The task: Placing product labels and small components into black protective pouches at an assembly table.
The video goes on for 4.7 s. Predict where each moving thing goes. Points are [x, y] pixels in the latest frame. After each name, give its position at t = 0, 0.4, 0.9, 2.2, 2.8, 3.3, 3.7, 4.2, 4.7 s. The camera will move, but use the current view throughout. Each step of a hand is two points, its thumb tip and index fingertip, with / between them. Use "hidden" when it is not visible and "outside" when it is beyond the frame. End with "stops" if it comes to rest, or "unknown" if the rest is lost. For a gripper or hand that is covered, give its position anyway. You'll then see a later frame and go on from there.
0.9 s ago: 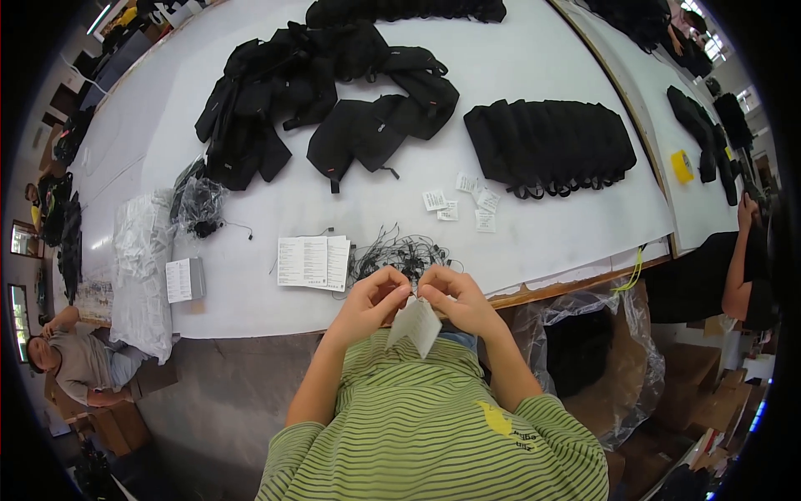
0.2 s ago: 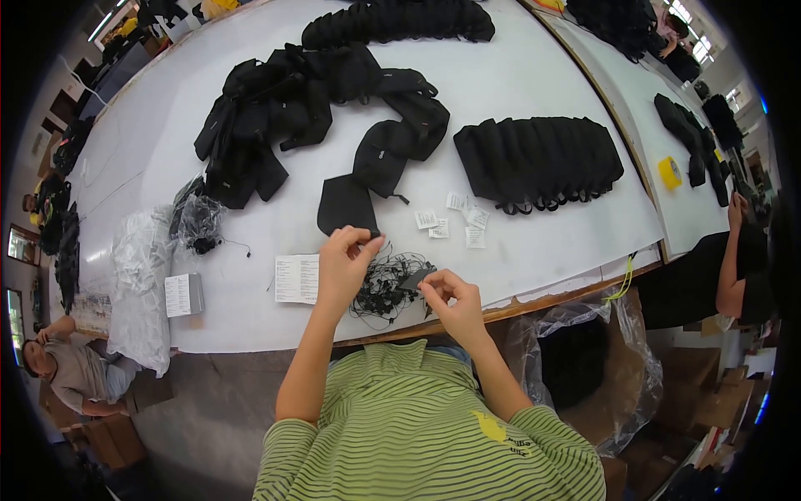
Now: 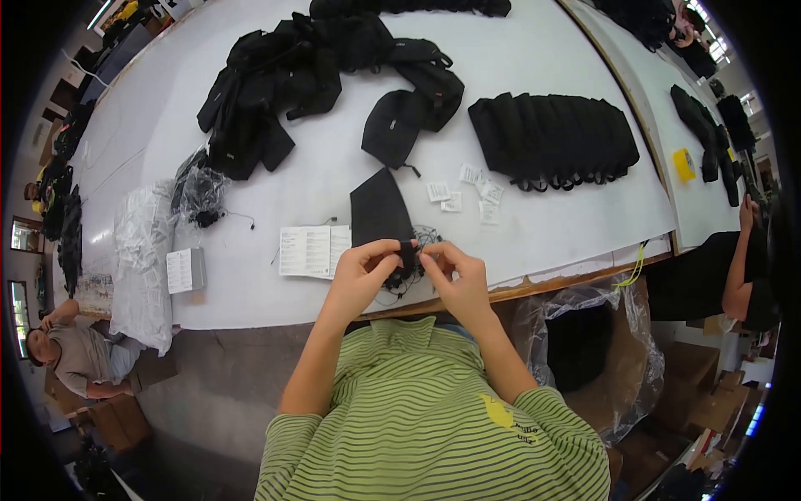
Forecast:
black zippered pouch: [380, 213] [374, 223] [375, 229] [372, 234] [419, 221] [412, 247] [423, 226] [368, 208] [382, 275]
dark hang tag with string: [409, 256] [408, 262] [427, 259] [419, 272] [498, 218] [465, 241] [486, 243] [516, 247] [545, 212]
left hand: [401, 257]/[408, 247] [394, 268]/[393, 262] [407, 284]/[404, 279] [416, 293]/[409, 292] [385, 213]/[394, 193] [401, 259]/[403, 245] [407, 237]/[411, 225] [352, 216]/[346, 208] [365, 296]/[360, 287]
right hand: [424, 258]/[427, 255] [419, 272]/[420, 266] [448, 270]/[449, 259] [422, 288]/[428, 282] [515, 218]/[511, 216] [500, 258]/[501, 251] [482, 252]/[465, 232] [515, 243]/[500, 230] [551, 215]/[545, 223]

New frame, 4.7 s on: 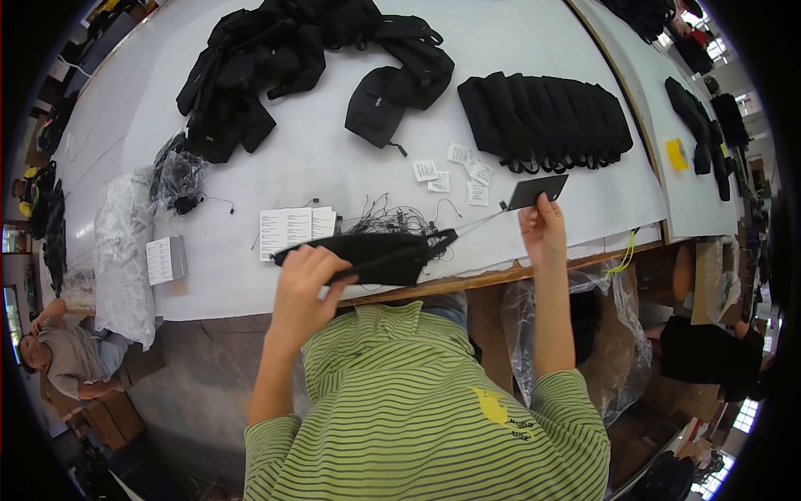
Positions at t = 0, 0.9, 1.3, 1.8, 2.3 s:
black zippered pouch: [365, 258] [410, 298] [409, 297] [413, 294] [410, 311]
dark hang tag with string: [537, 192] [464, 256] [432, 282] [436, 279] hidden
small white packet: [424, 170] [424, 170] [424, 176] [423, 183] [414, 285]
left hand: [348, 279]/[343, 270] [401, 320]/[406, 306] [435, 195]/[430, 189] [422, 184]/[414, 176] [401, 288]/[399, 280]
right hand: [543, 194]/[537, 203] [427, 310]/[431, 298] [438, 323]/[446, 310] [436, 319]/[439, 269] [430, 329]/[425, 305]

